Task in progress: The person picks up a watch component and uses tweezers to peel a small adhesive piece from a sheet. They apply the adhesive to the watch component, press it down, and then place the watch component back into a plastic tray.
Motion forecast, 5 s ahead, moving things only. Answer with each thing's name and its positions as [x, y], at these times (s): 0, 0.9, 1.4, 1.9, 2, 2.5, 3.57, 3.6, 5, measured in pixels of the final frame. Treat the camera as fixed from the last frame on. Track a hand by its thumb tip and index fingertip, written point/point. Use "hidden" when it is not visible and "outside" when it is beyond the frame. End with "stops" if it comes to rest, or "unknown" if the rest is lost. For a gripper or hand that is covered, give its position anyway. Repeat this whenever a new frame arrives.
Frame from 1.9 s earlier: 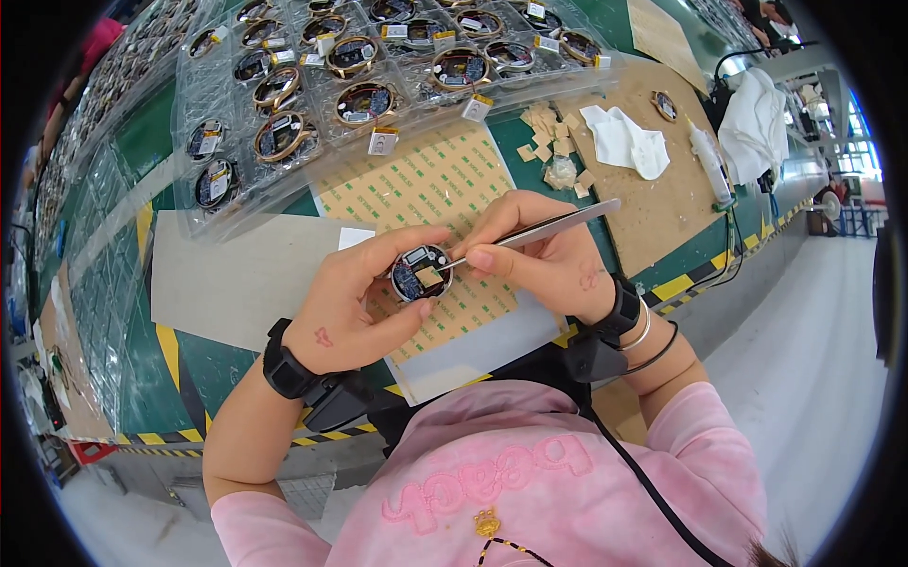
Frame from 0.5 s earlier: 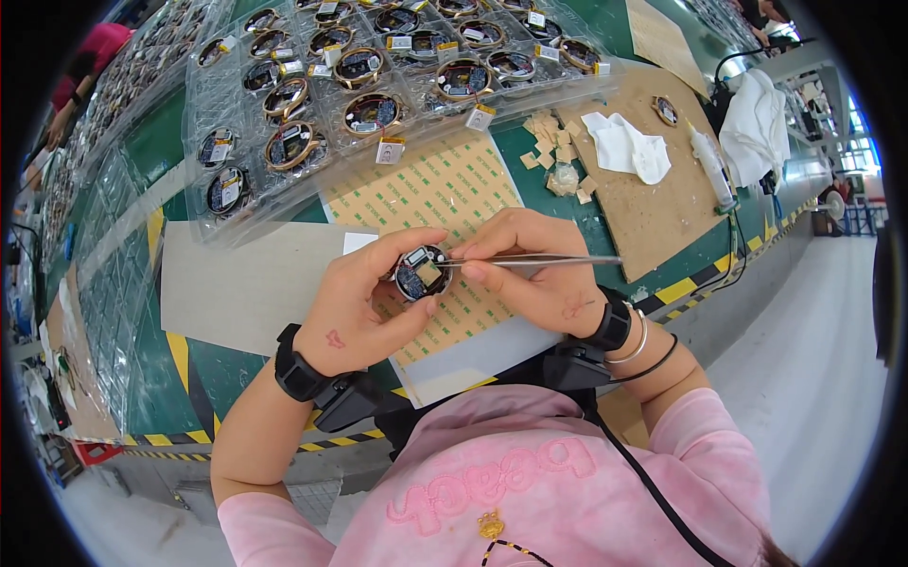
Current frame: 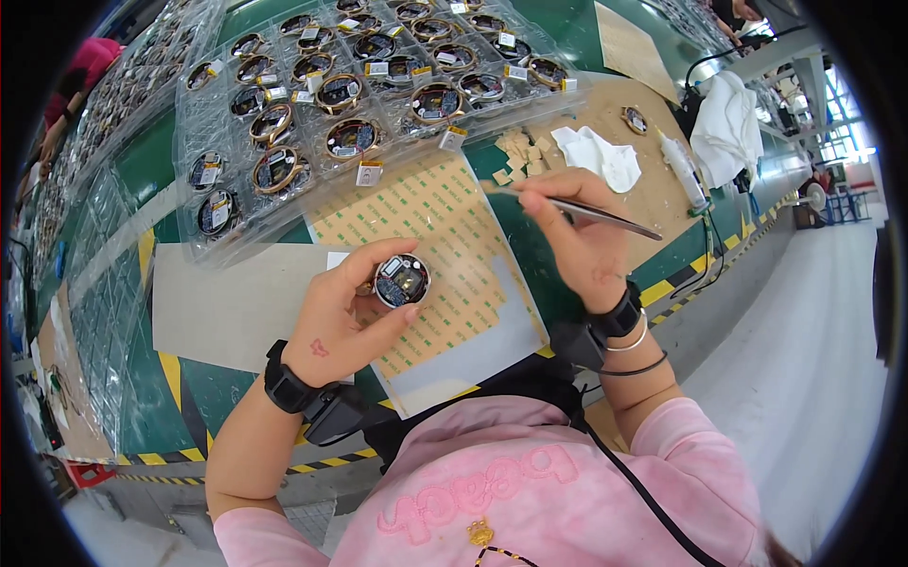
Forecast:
round watch case with circuit board and battery: [402, 281] [373, 213] [374, 221] [383, 254] [383, 255] [388, 256] [391, 263] [391, 263] [385, 252]
metal tweezers: [582, 211] [408, 300] [429, 305] [486, 232] [480, 238] [476, 265] [458, 255] [459, 255] [439, 242]
left hand: [411, 312]/[412, 243] [363, 300]/[351, 177] [374, 289]/[361, 181] [385, 276]/[385, 213] [386, 275]/[385, 209] [383, 275]/[386, 217] [383, 274]/[390, 231] [383, 273]/[389, 231] [379, 268]/[380, 221]
right hand: [519, 212]/[521, 197] [410, 276]/[373, 263] [404, 266]/[379, 260] [423, 251]/[402, 235] [422, 257]/[398, 237] [419, 266]/[393, 247] [420, 258]/[429, 255] [420, 258]/[429, 255] [420, 249]/[408, 236]

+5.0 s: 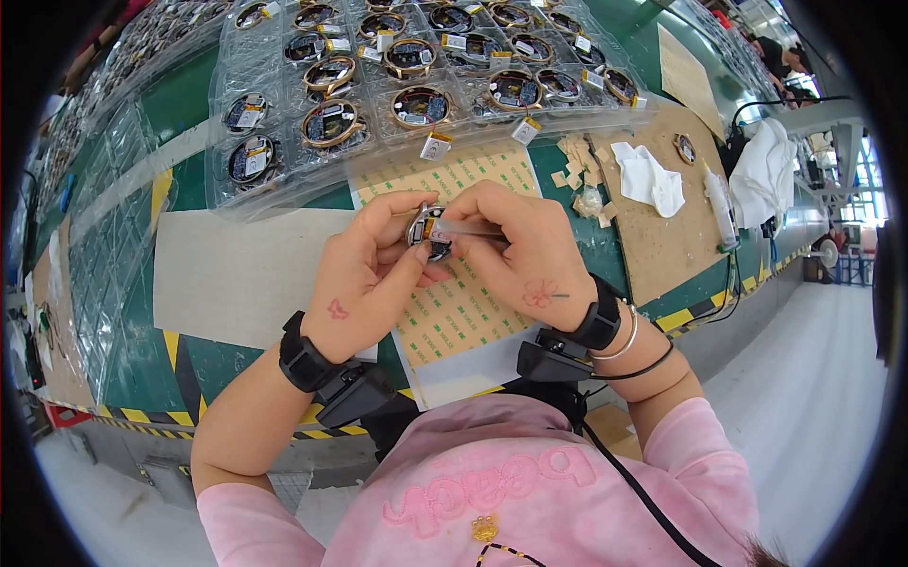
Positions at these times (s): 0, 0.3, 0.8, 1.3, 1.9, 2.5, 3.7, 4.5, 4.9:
round watch case with circuit board and battery: [431, 234] [431, 236] [436, 238] [442, 247] [404, 216] [344, 194] [318, 261] [392, 227] [386, 240]
metal tweezers: [490, 234] [489, 237] [489, 209] [495, 221] [520, 188] [443, 281] [390, 278] [503, 202] [480, 207]
left hand: [422, 250]/[431, 200] [423, 251]/[432, 201] [425, 252]/[439, 198] [445, 284]/[450, 202] [407, 220]/[416, 193] [354, 192]/[364, 176] [327, 266]/[328, 242] [396, 230]/[408, 187] [376, 245]/[403, 195]
right hand: [468, 238]/[460, 222] [470, 238]/[455, 224] [453, 233]/[458, 214] [448, 250]/[454, 239] [479, 186]/[461, 220] [410, 321]/[409, 303] [367, 315]/[377, 304] [477, 185]/[477, 186] [459, 200]/[466, 197]

